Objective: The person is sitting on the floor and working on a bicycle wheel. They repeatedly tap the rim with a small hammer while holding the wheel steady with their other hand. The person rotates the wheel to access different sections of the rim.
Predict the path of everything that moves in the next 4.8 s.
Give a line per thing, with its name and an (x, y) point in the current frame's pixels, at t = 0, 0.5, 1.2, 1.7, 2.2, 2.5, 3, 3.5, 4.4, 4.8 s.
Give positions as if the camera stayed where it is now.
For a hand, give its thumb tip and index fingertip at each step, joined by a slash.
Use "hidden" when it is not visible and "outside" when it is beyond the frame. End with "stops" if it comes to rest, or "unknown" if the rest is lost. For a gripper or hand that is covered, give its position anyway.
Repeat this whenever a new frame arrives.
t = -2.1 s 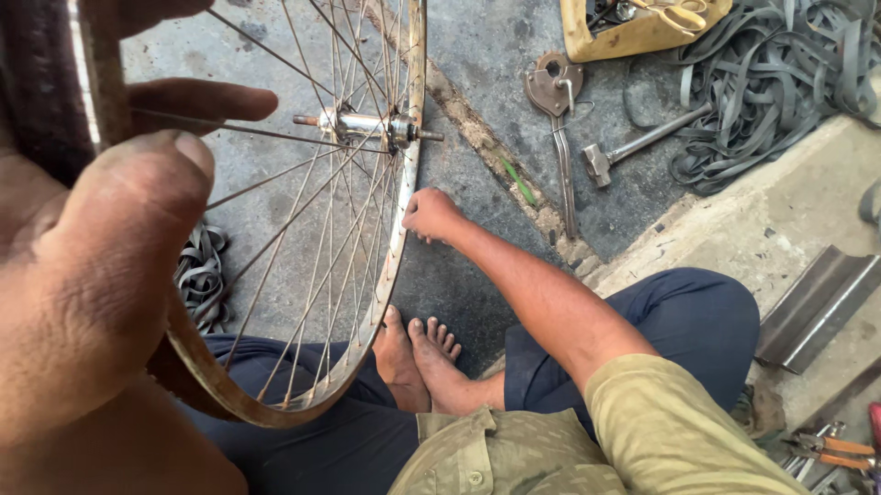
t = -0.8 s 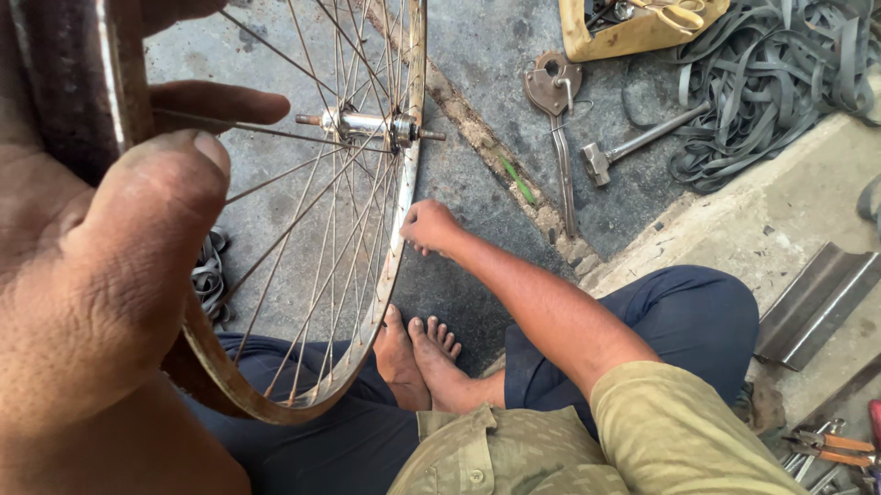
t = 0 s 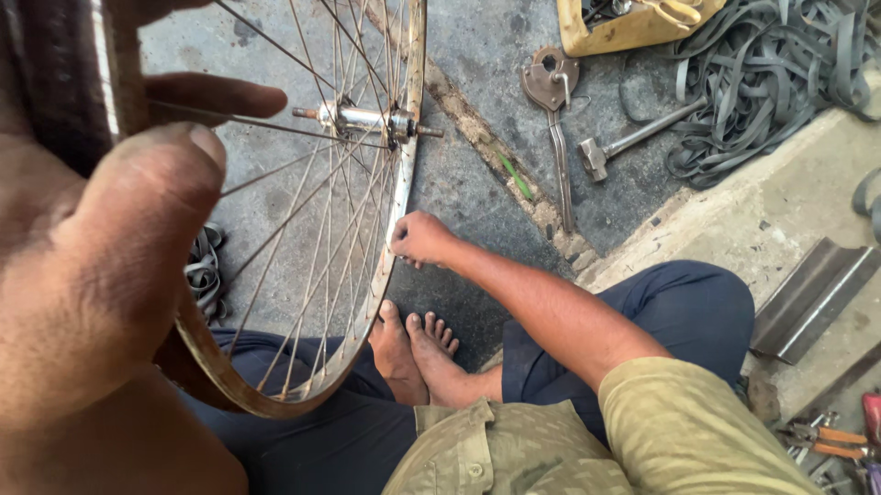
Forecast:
rusty spoked bicycle wheel: (358, 120) (360, 121) (394, 119) (354, 129) (354, 122) (354, 120) (349, 120) (354, 119) stops
left hand: (208, 157)/(215, 91) (190, 179)/(229, 128) (291, 206)/(196, 78) (159, 189)/(96, 22) (140, 212)/(106, 62) (151, 199)/(112, 54) (155, 198)/(166, 64) (167, 190)/(154, 63) (177, 186)/(173, 68) (195, 197)/(213, 143)
right hand: (394, 240)/(397, 241) (392, 241)/(395, 243) (434, 198)/(439, 193) (403, 190)/(406, 186) (394, 188)/(394, 185) (394, 189)/(393, 186) (399, 188)/(395, 187) (395, 187)/(392, 185) (396, 196)/(399, 193) (393, 202)/(396, 202)

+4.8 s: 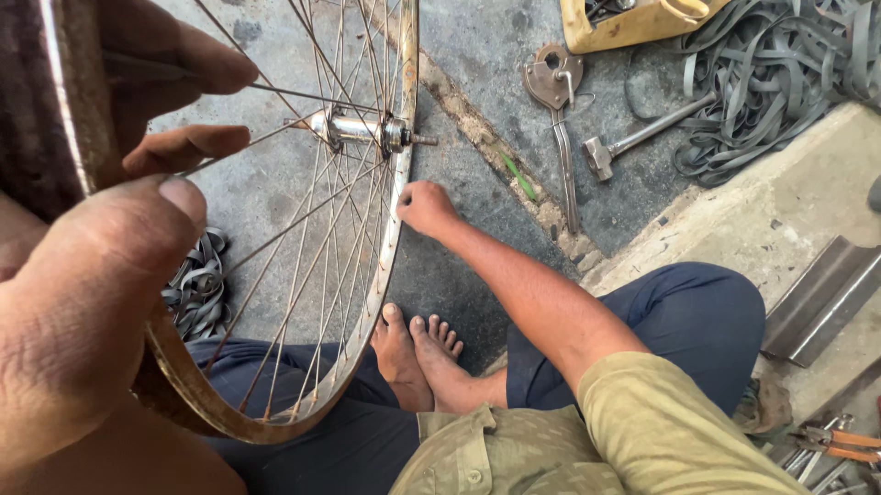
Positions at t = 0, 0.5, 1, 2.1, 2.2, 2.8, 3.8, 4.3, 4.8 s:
left hand: (195, 204)/(213, 149) (191, 200)/(227, 161) (186, 216)/(216, 153) (180, 201)/(217, 120) (186, 185)/(218, 103) (161, 161)/(154, 33) (147, 179)/(159, 103) (171, 162)/(192, 70) (166, 167)/(175, 57)
right hand: (397, 202)/(399, 202) (400, 204)/(396, 202) (399, 203)/(399, 204) (400, 210)/(399, 209) (399, 208)/(400, 206) (401, 217)/(404, 213) (401, 217)/(402, 215) (398, 219)/(399, 218) (397, 222)/(397, 220)

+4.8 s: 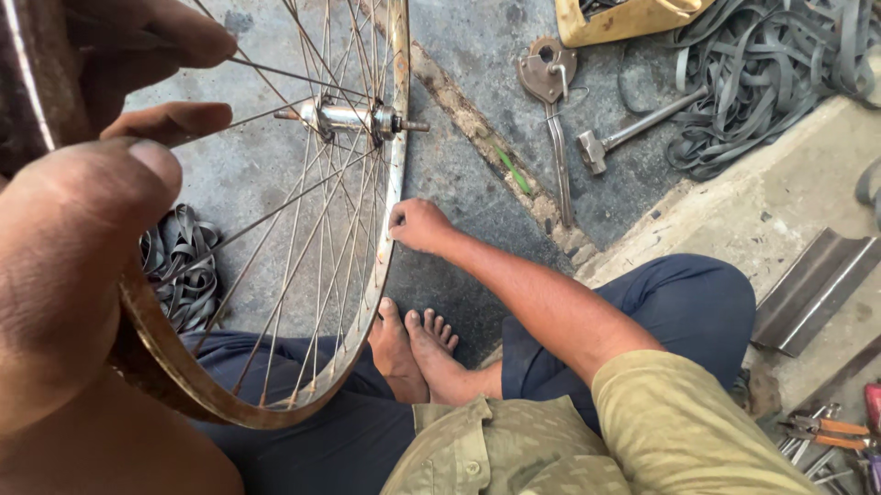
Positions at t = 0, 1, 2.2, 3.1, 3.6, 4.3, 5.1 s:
left hand: (159, 152)/(167, 41) (142, 142)/(158, 35) (155, 148)/(173, 56) (173, 161)/(204, 89) (156, 144)/(172, 67) (176, 172)/(217, 150) (205, 178)/(164, 40)
right hand: (392, 217)/(392, 216) (394, 206)/(396, 206) (398, 212)/(398, 210) (393, 221)/(392, 220) (390, 226)/(386, 221) (393, 230)/(391, 227) (397, 230)/(401, 231)

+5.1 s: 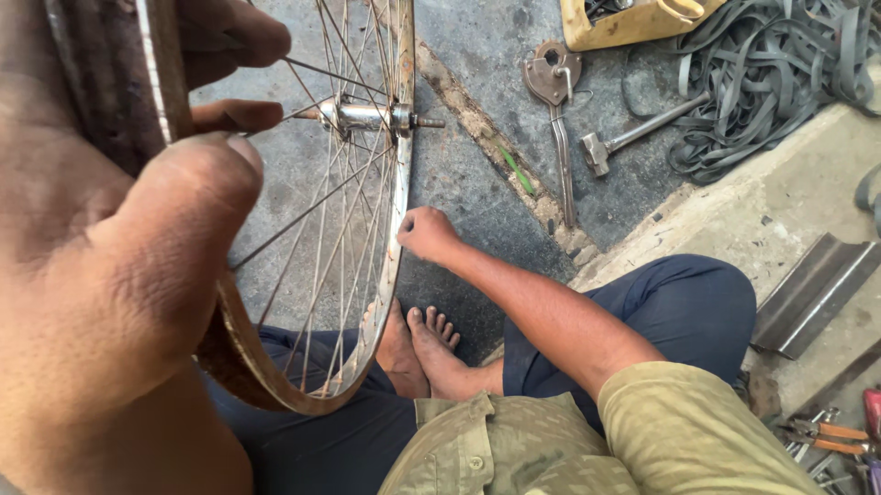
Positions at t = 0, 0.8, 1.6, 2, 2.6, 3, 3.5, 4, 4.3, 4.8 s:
rusty spoked bicycle wheel: (362, 115) (398, 104) (366, 112) (359, 101) (365, 101) (363, 103) (367, 100) stops
left hand: (222, 159)/(188, 24) (340, 186)/(257, 73) (183, 131)/(118, 8) (121, 113)/(161, 107) (164, 132)/(180, 92) (203, 135)/(229, 91) (220, 136)/(239, 80) (222, 138)/(216, 18) (230, 141)/(211, 18) (228, 132)/outside
right hand: (399, 230)/(404, 232) (429, 199)/(434, 199) (420, 173)/(421, 169) (417, 181)/(417, 180) (416, 179)/(417, 177) (419, 172)/(422, 168) (419, 183)/(419, 180) (415, 186)/(417, 186) (413, 190)/(414, 190) (415, 185)/(417, 181)

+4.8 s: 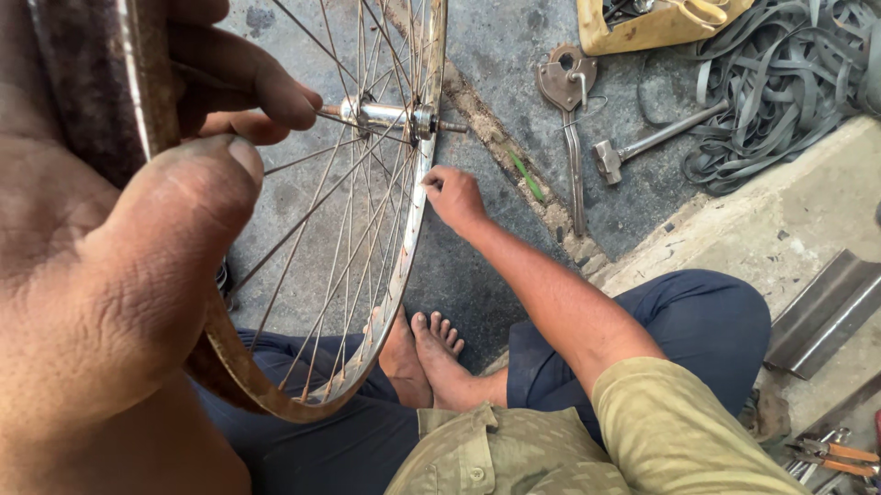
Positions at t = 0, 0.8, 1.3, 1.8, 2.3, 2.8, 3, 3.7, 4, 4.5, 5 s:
left hand: (233, 149)/outside (237, 156)/(177, 8) (228, 156)/(196, 11) (222, 154)/(184, 8) (215, 158)/(189, 29) (214, 156)/(188, 28) (212, 155)/(192, 33) (222, 153)/(250, 94) (235, 162)/(264, 106) (236, 159)/(211, 49) (238, 160)/(182, 13)
right hand: (422, 185)/(424, 181) (418, 191)/(420, 190) (421, 194)/(422, 194) (420, 192)/(419, 191) (418, 190)/(420, 188) (419, 190)/(419, 192) (419, 195)/(418, 194) stops

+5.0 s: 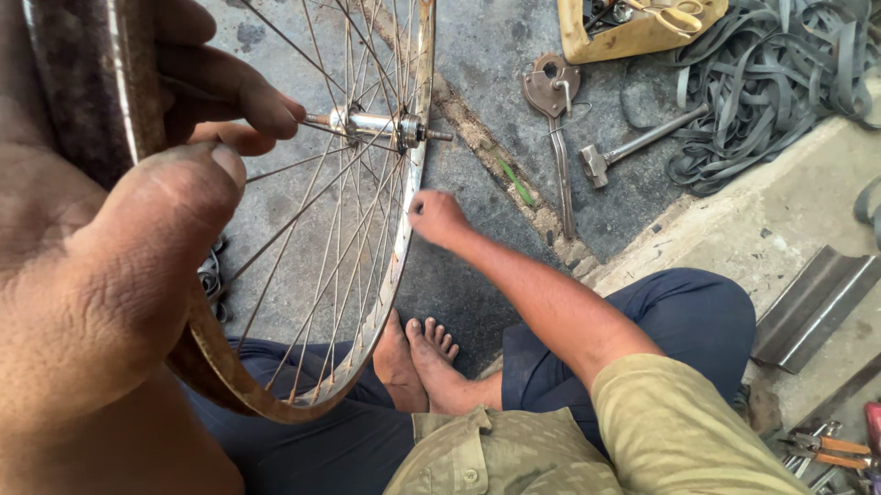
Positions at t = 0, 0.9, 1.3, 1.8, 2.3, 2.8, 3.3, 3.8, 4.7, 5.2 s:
left hand: (225, 166)/(169, 26) (196, 161)/(190, 59) (203, 159)/(202, 68) (220, 168)/(199, 49) (231, 178)/(184, 38) (234, 162)/(185, 20) (226, 170)/(191, 44) (191, 154)/(164, 45) (231, 163)/(183, 35) (251, 168)/(195, 20)

